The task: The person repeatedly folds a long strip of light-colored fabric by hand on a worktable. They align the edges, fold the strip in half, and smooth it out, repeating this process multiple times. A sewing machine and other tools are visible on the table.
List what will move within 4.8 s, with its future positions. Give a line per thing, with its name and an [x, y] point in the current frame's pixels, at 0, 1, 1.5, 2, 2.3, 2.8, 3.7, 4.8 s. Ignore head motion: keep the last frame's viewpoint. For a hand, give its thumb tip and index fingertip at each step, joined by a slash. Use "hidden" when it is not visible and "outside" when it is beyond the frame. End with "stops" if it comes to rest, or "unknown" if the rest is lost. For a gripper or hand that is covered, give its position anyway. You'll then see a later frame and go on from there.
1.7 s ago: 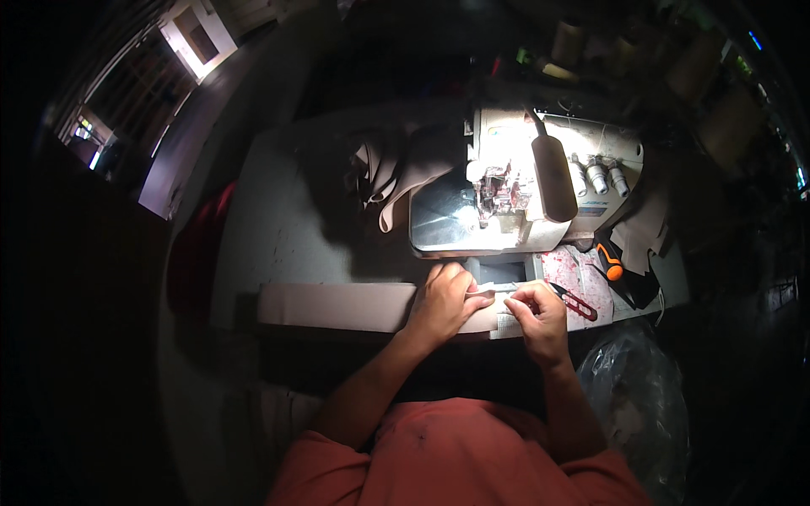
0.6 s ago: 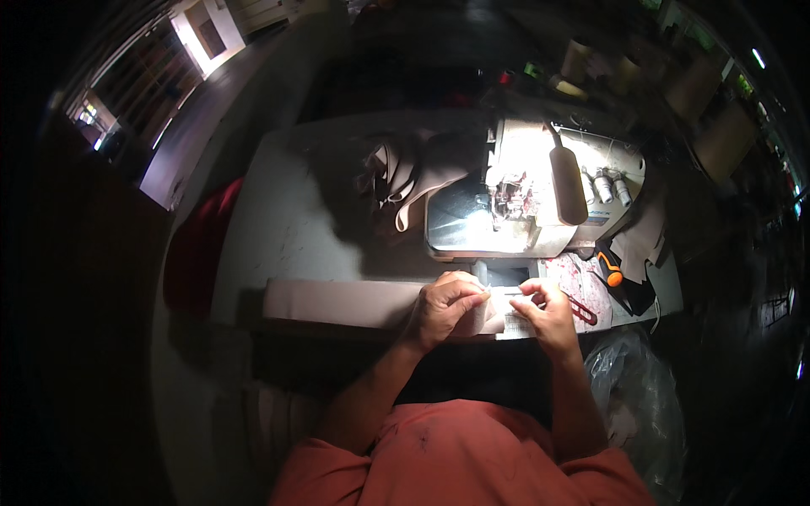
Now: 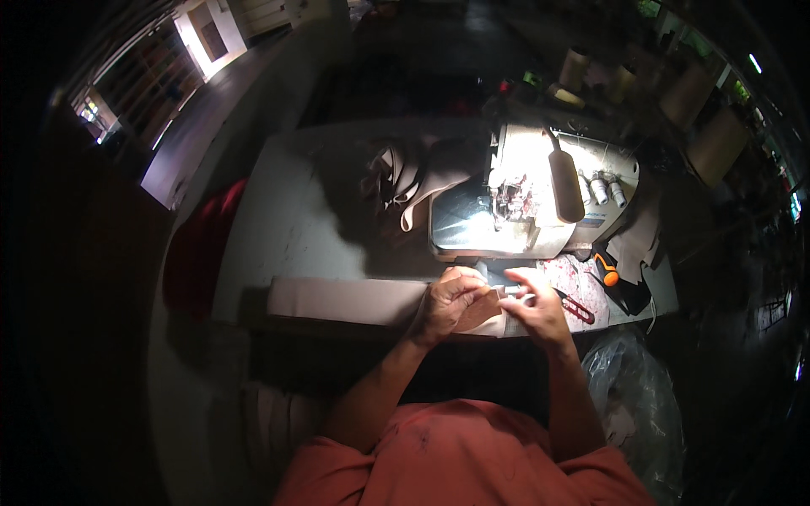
beige fabric strip: [382, 302] [468, 301] [478, 294] [478, 259] [481, 245] [431, 170] [420, 176] [420, 176]
beige fabric strip: hidden [363, 298] [363, 298] [363, 298] [363, 298] [363, 298] [392, 301] [474, 301]
left hand: [482, 293]/[485, 290] [497, 337]/[474, 266] [487, 266]/[480, 265] [477, 241]/[485, 230] [478, 249]/[486, 233] [445, 173]/[444, 159] [495, 299]/[492, 293] [493, 327]/[479, 268]
right hand: [505, 300]/[510, 292] [491, 315]/[477, 307] [492, 303]/[490, 290] [494, 272]/[491, 257] [492, 264]/[487, 250] [509, 305]/[513, 298] [512, 307]/[518, 297] [493, 309]/[482, 298]

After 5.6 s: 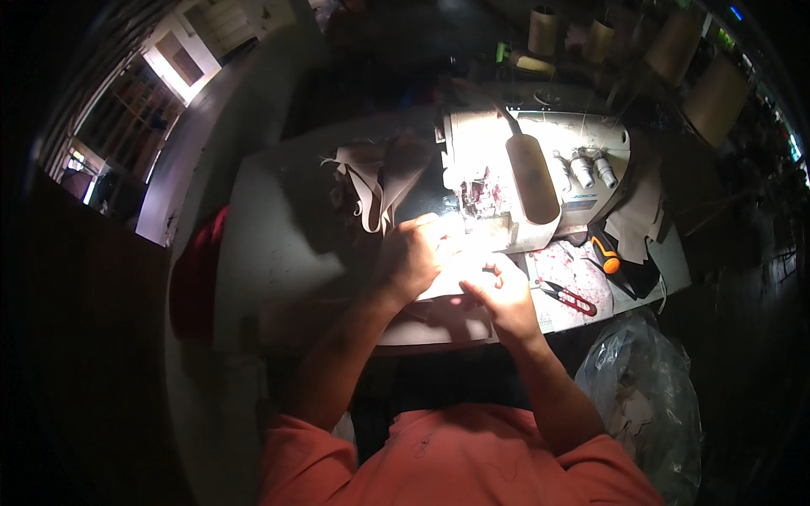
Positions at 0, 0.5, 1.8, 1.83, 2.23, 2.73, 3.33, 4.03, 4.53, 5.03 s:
beige fabric strip: [449, 269] [450, 271] [391, 199] [391, 199] [391, 199] [391, 199] [391, 199] [391, 199] hidden hidden
beige fabric strip: [390, 326] [390, 326] [371, 321] [371, 320] [369, 322] [365, 322] [445, 327] [454, 269] [443, 239] [387, 194]
left hand: [460, 243]/[452, 237] [448, 258]/[455, 249] [471, 305]/[462, 295] [471, 304]/[460, 296] [472, 306]/[459, 305] [253, 327]/[268, 306] [467, 317]/[454, 272] [449, 256]/[453, 245] [435, 226]/[434, 203] [360, 156]/[351, 140]
right hand: [468, 280]/[468, 269] [469, 289]/[467, 271] [494, 309]/[499, 308] [499, 310]/[503, 309] [493, 314]/[499, 305] [496, 304]/[489, 305] [472, 328]/[466, 315] [469, 286]/[471, 268] [475, 267]/[466, 255] [483, 303]/[490, 294]

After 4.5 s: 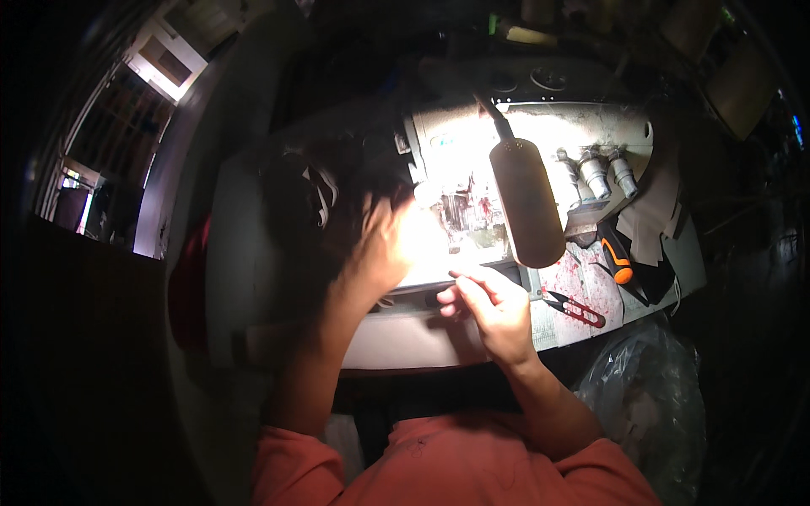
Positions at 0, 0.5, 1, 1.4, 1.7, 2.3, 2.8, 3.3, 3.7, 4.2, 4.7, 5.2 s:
beige fabric strip: [428, 249] [362, 201] [378, 209] [391, 164] [385, 170] [351, 202] [322, 220] stops
beige fabric strip: [380, 343] [380, 343] [380, 343] [380, 343] [380, 343] [380, 343] [380, 343] [356, 342] [361, 349] [414, 349] [433, 351] [436, 286]
bundle of beige fabric bands: [316, 192] [316, 192] [316, 192] [316, 192] [316, 192] [307, 191] [293, 224] stops
left hand: [418, 235]/[415, 209] [326, 162]/[315, 144] [420, 236]/[418, 217] [423, 156]/[420, 140] [422, 155]/[420, 136] [338, 183]/[337, 171] [463, 318]/[448, 305] [457, 319]/[457, 310] [282, 352]/[298, 328] [462, 386]/[428, 333] [430, 333]/[433, 325] [439, 270]/[441, 259]
right hand: [464, 285]/[453, 270] [477, 317]/[485, 306] [524, 310]/[524, 304] [432, 232]/[425, 208] [437, 258]/[426, 229] [523, 315]/[517, 303] [529, 328]/[522, 317] [484, 333]/[491, 316] [470, 345]/[465, 341] [458, 347]/[442, 341] [459, 367]/[451, 353] [458, 311]/[464, 280]

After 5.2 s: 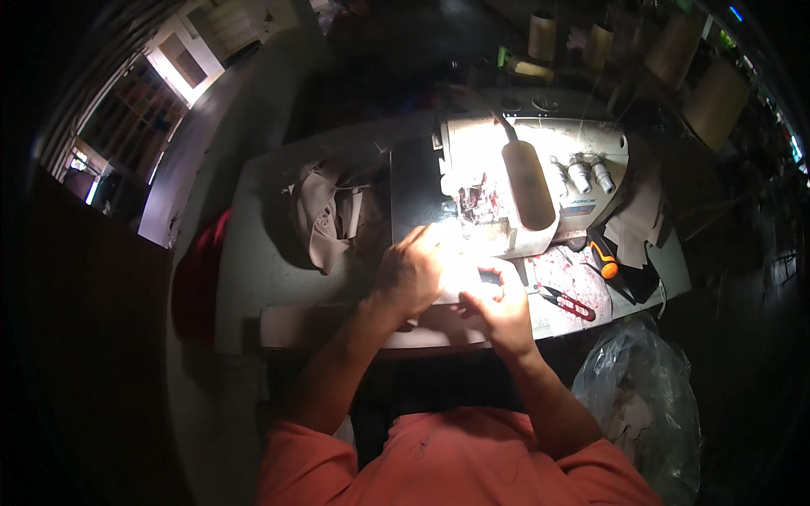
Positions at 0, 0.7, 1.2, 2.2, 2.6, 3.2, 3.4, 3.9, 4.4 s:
beige fabric strip: [449, 272] [439, 234] [363, 202] [363, 202] [363, 202] [363, 202] [363, 202] [363, 202] hidden
beige fabric strip: [386, 328] [386, 328] [386, 328] [371, 317] [438, 319] [446, 312] [454, 271] [448, 259] [398, 194]
left hand: [454, 256]/[456, 247] [443, 239]/[450, 220] [425, 254]/[430, 243] [266, 315]/[273, 290] [470, 353]/[439, 293] [448, 286]/[446, 286] [453, 252]/[449, 243] [444, 242]/[450, 228] [420, 204]/[422, 188]
right hand: [467, 294]/[473, 269] [477, 279]/[468, 265] [486, 307]/[490, 299] [496, 303]/[490, 307] [477, 319]/[461, 316] [468, 317]/[462, 305] [468, 287]/[470, 266] [466, 277]/[461, 263] [505, 288]/[498, 281]

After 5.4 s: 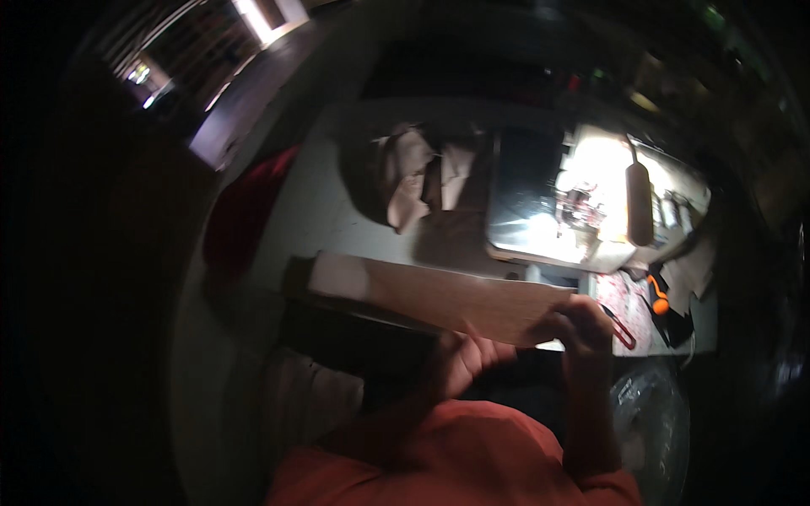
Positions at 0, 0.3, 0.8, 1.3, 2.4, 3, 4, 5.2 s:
beige fabric strip: [449, 300] [445, 296] [516, 317] [516, 317] [517, 315] [532, 266] [495, 163] [482, 152]
beige fabric strip: hidden [415, 292] [415, 292] [415, 292] [415, 292] [415, 292] [415, 292] [440, 294]
left hand: [449, 322]/[477, 308] [358, 264]/[354, 230] [539, 324]/[537, 273] [538, 290]/[523, 290] [528, 283]/[526, 281] [543, 250]/[546, 242] [511, 175]/[520, 157] [536, 292]/[534, 292]
right hand: [553, 316]/[553, 314] [564, 303]/[553, 306] [544, 323]/[537, 313] [542, 326]/[551, 283] [539, 331]/[556, 284] [546, 289]/[542, 280] [559, 305]/[559, 298] [568, 298]/[563, 304]

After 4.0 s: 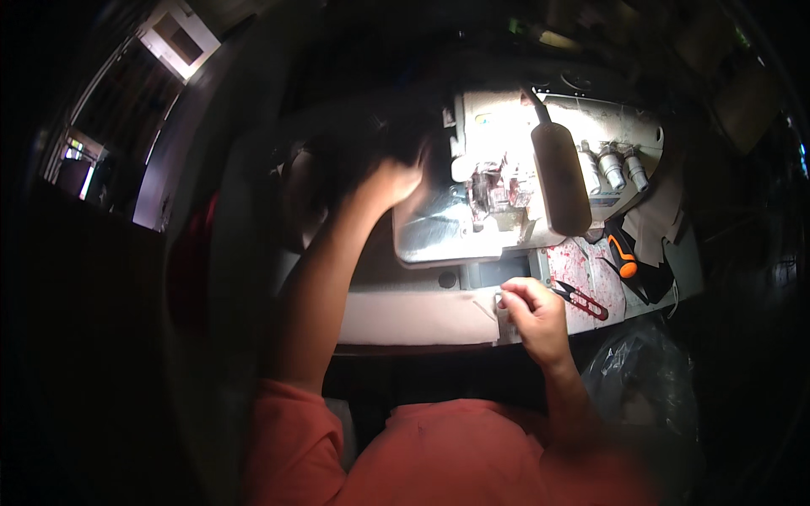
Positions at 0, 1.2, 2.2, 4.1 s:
beige fabric strip: [402, 158] [379, 155] stops
beige fabric strip: [380, 318] [369, 314] [360, 314] [456, 269]
left hand: [423, 166]/[430, 143] [473, 291]/[472, 291] [451, 316]/[448, 310] [470, 248]/[469, 238]
right hand: [505, 298]/[504, 289] [513, 287]/[510, 294] [476, 307]/[486, 306] [482, 290]/[476, 290]

